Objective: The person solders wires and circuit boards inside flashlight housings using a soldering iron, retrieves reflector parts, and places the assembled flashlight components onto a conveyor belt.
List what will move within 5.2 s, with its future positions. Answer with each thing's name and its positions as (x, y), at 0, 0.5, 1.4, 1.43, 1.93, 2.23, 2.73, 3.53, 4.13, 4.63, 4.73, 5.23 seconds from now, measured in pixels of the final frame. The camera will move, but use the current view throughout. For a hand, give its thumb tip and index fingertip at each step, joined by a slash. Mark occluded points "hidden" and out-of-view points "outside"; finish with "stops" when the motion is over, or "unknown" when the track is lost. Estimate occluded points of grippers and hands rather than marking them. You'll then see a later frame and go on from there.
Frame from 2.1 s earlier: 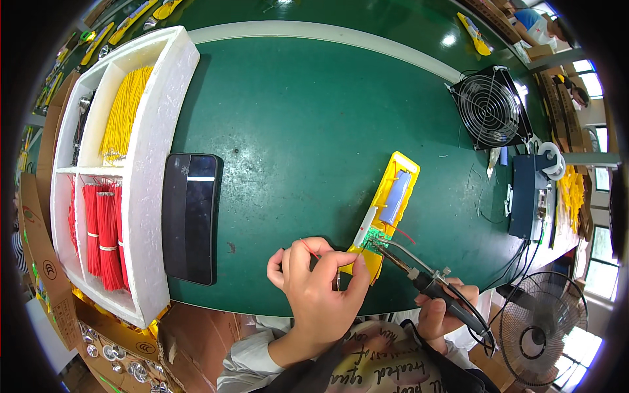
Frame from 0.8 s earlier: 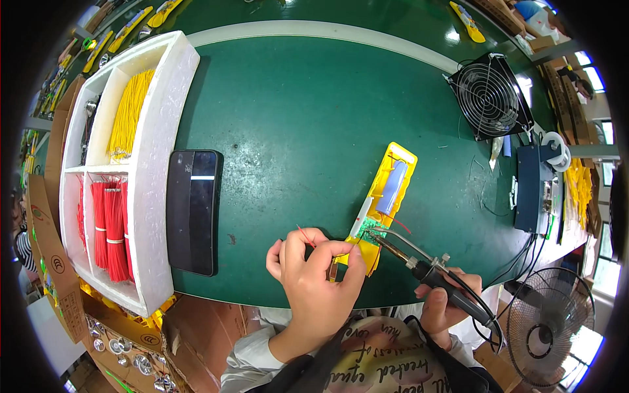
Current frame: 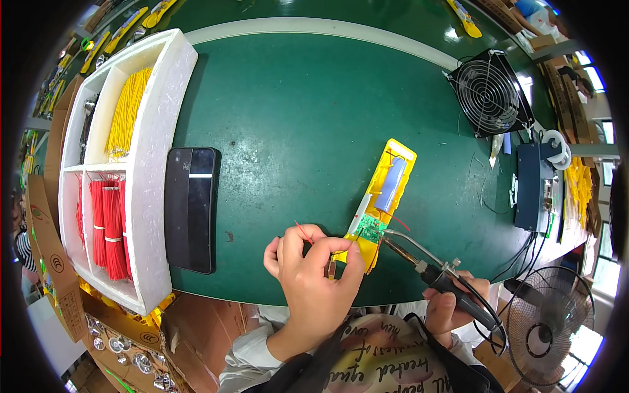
soldering iron with solder feed tube: (442, 282) (478, 271) (480, 268) (479, 268) (477, 287) (450, 289) (446, 286) (447, 285) (455, 287) (467, 286) (467, 285) (482, 274)
left hand: (351, 250)/(345, 249) (344, 243)/(341, 241) (341, 260)/(333, 250) (338, 263)/(327, 252) (350, 268)/(348, 266) (360, 265)/(357, 264) unknown
right hand: (445, 293)/(459, 282) (486, 272)/(487, 267) (485, 267)/(485, 263) (486, 266)/(486, 263) (484, 293)/(488, 283) (461, 300)/(467, 284) (455, 293)/(462, 281) (458, 293)/(465, 281) (469, 298)/(473, 282) (480, 295)/(482, 282) (481, 294)/(482, 282) (492, 278)/(492, 273)

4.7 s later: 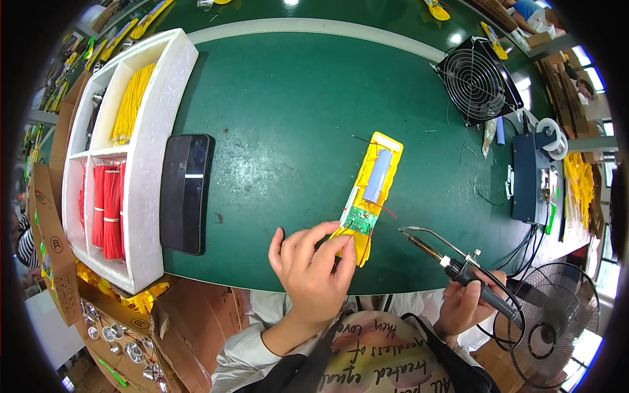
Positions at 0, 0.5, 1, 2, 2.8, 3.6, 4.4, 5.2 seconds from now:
soldering iron with solder feed tube: (462, 274) (478, 265) (487, 251) (499, 259) (506, 252) (486, 193) (467, 213) (478, 226)
yellow flashlight housing with battery: (370, 195) (378, 192) outside outside stops
yellow flashlight housing with battery: (437, 9) (437, 9) (437, 9) outside (376, 56) (340, 197) stops
bunch of silver reflector cups: hidden hidden hidden hidden hidden (91, 319) (97, 293) (98, 369)
left hand: (346, 244)/(343, 240) (361, 240)/(338, 215) (302, 6)/(284, 2) (417, 10)/(405, 1) (355, 97)/(346, 90) (111, 325)/(99, 326) (106, 286)/(93, 285) (94, 358)/(92, 354)
right hand: (476, 283)/(478, 271) (490, 269)/(490, 264) (490, 251)/(492, 249) (504, 261)/(498, 263) (506, 253)/(502, 257) (518, 228)/(509, 229) (488, 224)/(483, 226) (485, 228)/(482, 228)

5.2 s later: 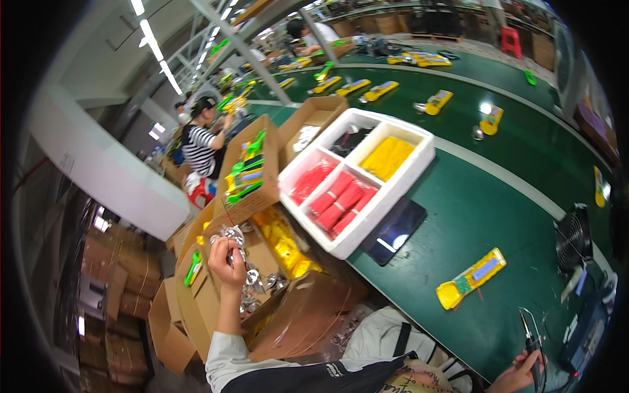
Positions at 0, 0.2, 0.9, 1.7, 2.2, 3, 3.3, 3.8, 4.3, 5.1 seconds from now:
soldering iron with solder feed tube: (533, 349) (534, 355) (529, 370) (526, 358) (519, 359) (526, 374) outside outside outside (525, 365)
bunch of silver reflector cups: (239, 253) (374, 244) (449, 209) stops
silver reflector cup with wires: hidden hidden hidden (407, 260) (406, 291) (425, 297) stops
left hand: (239, 248)/(239, 245) (365, 241)/(365, 230) (414, 215)/(403, 217) (425, 254)/(424, 252) (429, 283)/(430, 281) (452, 299)/(460, 280) (586, 320)/(598, 295) unknown
right hand: (536, 350)/(534, 352) (537, 359)/(538, 357) (533, 373)/(534, 372) (530, 362)/(532, 361) (523, 360)/(525, 362) (526, 375)/(529, 380) outside outside outside (528, 364)/(529, 368)

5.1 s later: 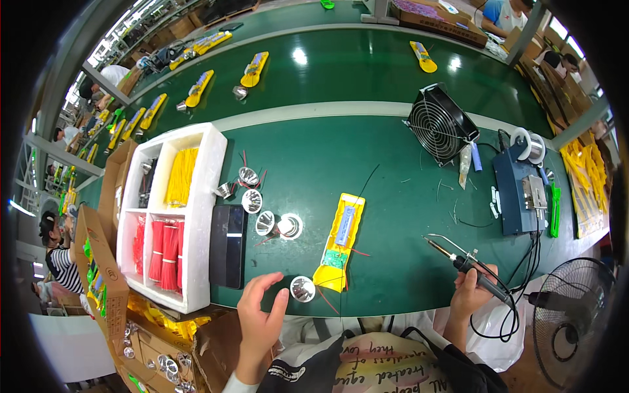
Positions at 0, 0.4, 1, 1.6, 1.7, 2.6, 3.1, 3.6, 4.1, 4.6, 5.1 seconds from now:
soldering iron with solder feed tube: (468, 268) (469, 272) (469, 274) (458, 282) (444, 287) (401, 286) (399, 286) (397, 285) (396, 287) (399, 290) (473, 273)
silver reflector cup with wires: (302, 289) (302, 289) (311, 290) (318, 295) (321, 296) (325, 296) (324, 296) stops
left hand: (283, 290)/(276, 277) (291, 273)/(291, 264) (327, 288)/(325, 279) (328, 280)/(325, 277) (329, 280)/(325, 279) stops
right hand: (471, 266)/(476, 267) (473, 271)/(479, 271) (476, 275)/(477, 271) (465, 287)/(470, 281) (450, 291)/(457, 282) (405, 292)/(417, 281) (404, 293)/(417, 282) (400, 295)/(414, 282) (399, 296)/(416, 285) (400, 303)/(421, 289) (477, 276)/(482, 273)

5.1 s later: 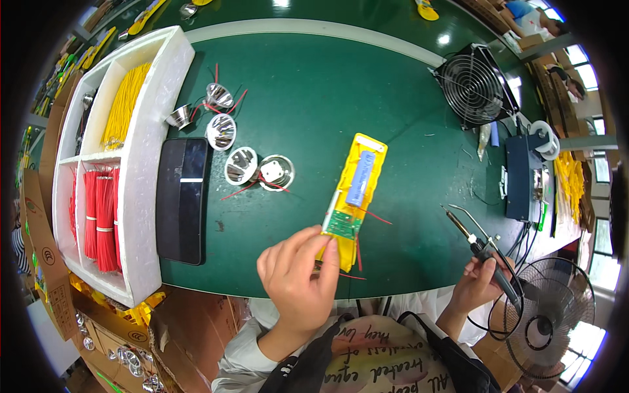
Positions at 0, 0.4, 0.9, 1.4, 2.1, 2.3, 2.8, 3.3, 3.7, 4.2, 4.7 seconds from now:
soldering iron with solder feed tube: (486, 255) (481, 254) (490, 253) (478, 284) (482, 274) (477, 253) (476, 254) (476, 253) (479, 254) (469, 275) (413, 273)
yellow flashlight housing with battery: (353, 199) (340, 207) (332, 213) (332, 213) (332, 213) (332, 213) (332, 213) (332, 213) (332, 213) (335, 211) (339, 207)
silver reflector cup with wires: (316, 268) (296, 271) (276, 276) (276, 276) (276, 276) (276, 276) (269, 265) (278, 277) (286, 279) (297, 281) (278, 275)
white spool of solder wire: (544, 140) (544, 140) (544, 140) (533, 131) (543, 140) stops
left hand: (329, 247)/(324, 241) (309, 248)/(306, 241) (305, 268)/(294, 245) (534, 143)/(531, 114) (554, 159)/(562, 134) (444, 266)/(474, 217) (301, 284)/(306, 278) (298, 263)/(296, 255) (297, 282)/(292, 264) (310, 262)/(308, 259) (315, 261)/(312, 260)
right hand: (492, 259)/(494, 256) (483, 258)/(490, 257) (492, 257)/(495, 256) (478, 289)/(481, 289) (479, 274)/(485, 274) (480, 256)/(485, 256) (482, 257)/(484, 257) (481, 256)/(484, 256) (486, 260)/(489, 253) (484, 286)/(484, 271) (426, 283)/(437, 264)

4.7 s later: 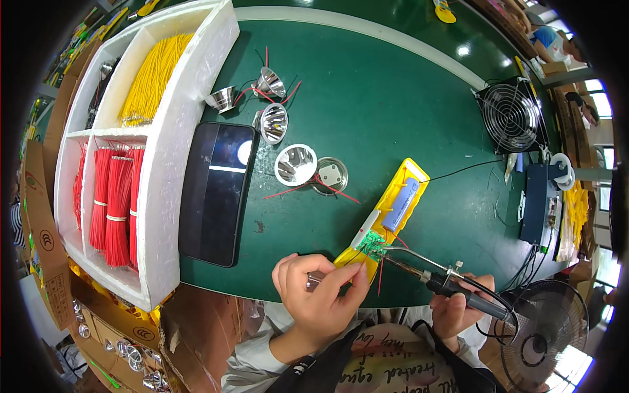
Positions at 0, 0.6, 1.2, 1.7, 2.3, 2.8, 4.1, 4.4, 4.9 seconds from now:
soldering iron with solder feed tube: (445, 286) (443, 289) (444, 287) (442, 289) (440, 288) (467, 292) (508, 252) (507, 249) (507, 241)
yellow flashlight housing with battery: (387, 218) (386, 218) (387, 219) (387, 220) (386, 220) (383, 219) (348, 223) (344, 222) (336, 222)
left hand: (352, 269)/(354, 268) (353, 271)/(355, 270) (355, 271)/(356, 269) (353, 272)/(354, 270) (356, 271)/(352, 268) (339, 272)/(340, 270) (298, 275)/(302, 277) (296, 272)/(299, 276) (290, 274)/(293, 277)
right hand: (458, 296)/(465, 279) (454, 299)/(465, 284) (457, 302)/(463, 282) (455, 303)/(463, 283) (450, 298)/(464, 287) (478, 300)/(486, 293) (516, 254)/(515, 259) (515, 252)/(513, 256) (513, 245)/(513, 249)

